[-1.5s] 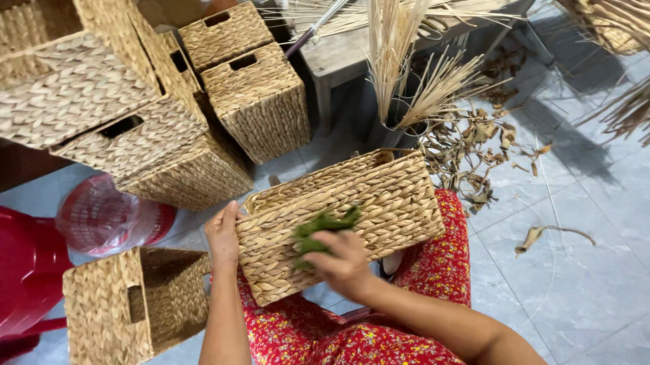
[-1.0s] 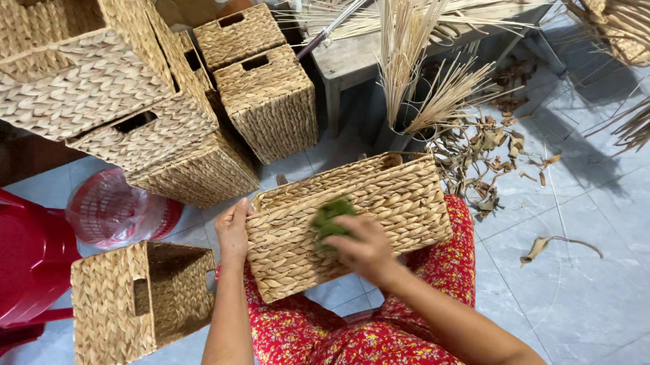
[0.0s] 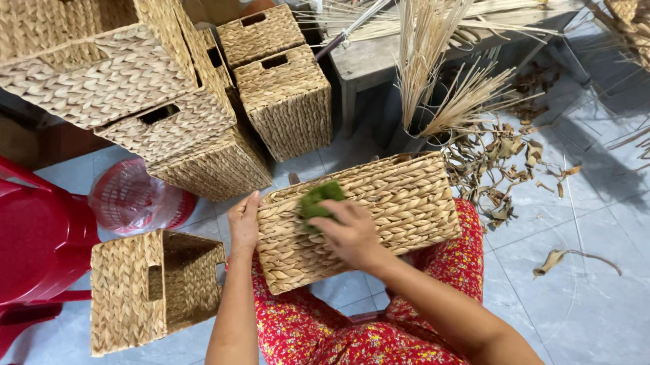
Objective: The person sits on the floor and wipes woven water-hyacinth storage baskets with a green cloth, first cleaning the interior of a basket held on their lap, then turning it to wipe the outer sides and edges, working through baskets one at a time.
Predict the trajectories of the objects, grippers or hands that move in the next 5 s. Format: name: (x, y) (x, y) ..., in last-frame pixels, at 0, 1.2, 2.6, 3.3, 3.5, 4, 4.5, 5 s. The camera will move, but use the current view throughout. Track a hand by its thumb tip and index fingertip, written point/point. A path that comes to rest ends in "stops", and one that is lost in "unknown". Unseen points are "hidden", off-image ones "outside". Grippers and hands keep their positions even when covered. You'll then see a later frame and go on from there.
woven water-hyacinth basket: (356, 220) (358, 220) (339, 221) (337, 225) (339, 224) (336, 223) (350, 221) (354, 219)
green cloth: (320, 204) (385, 224) (434, 203) (314, 243) (393, 213) (337, 229) (348, 233) (368, 222)
left hand: (257, 191)/(261, 207) (259, 190)/(264, 204) (252, 192)/(260, 203) (243, 192)/(253, 203) (246, 192)/(255, 204) (243, 188)/(252, 201) (251, 192)/(259, 204) (256, 188)/(261, 203)
right hand: (328, 230)/(314, 220) (389, 247)/(380, 240) (428, 227)/(424, 212) (315, 271)/(307, 264) (389, 238)/(386, 228) (330, 254)/(328, 250) (354, 258)/(346, 253) (359, 248)/(357, 241)

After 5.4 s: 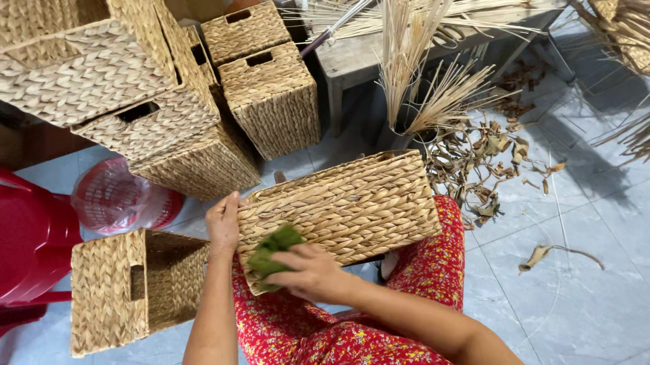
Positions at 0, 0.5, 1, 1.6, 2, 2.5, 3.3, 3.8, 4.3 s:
woven water-hyacinth basket: (336, 218) (343, 217) (335, 220) (390, 217) (372, 242) (362, 268) (361, 263) (356, 259) (361, 261)
green cloth: (273, 254) (426, 213) (445, 230) (510, 214) (509, 232) (507, 266) (422, 267) (290, 315) (424, 266)
left hand: (235, 191)/(244, 201) (274, 183)/(269, 179) (419, 163)/(404, 170) (337, 172)/(329, 185) (264, 202)/(290, 214) (281, 239)/(281, 253) (281, 229)/(279, 248) (269, 230)/(277, 244) (277, 232)/(283, 238)
right hand: (287, 282)/(271, 279) (420, 237)/(421, 216) (448, 238)/(450, 215) (517, 204)/(500, 185) (462, 232)/(451, 215) (515, 282)/(521, 256) (419, 283)/(409, 274) (295, 344)/(275, 348) (411, 281)/(409, 275)

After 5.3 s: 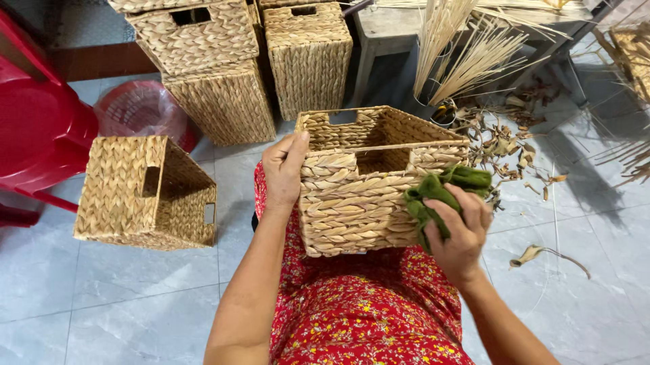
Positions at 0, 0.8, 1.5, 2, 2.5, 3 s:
woven water-hyacinth basket: (380, 182) (381, 180) (359, 177) (353, 181) (357, 173) (357, 181)
green cloth: (442, 200) (419, 185) (297, 220) (430, 211) (315, 221) (405, 210)
left hand: (304, 137)/(302, 154) (307, 135)/(306, 155) (278, 136)/(287, 151) (281, 134)/(289, 149) (269, 129)/(281, 146) (281, 136)/(290, 150)
right hand: (430, 215)/(431, 201) (406, 204)/(400, 193) (291, 256)/(281, 252) (419, 236)/(412, 228) (303, 252)/(298, 250) (390, 233)/(392, 229)

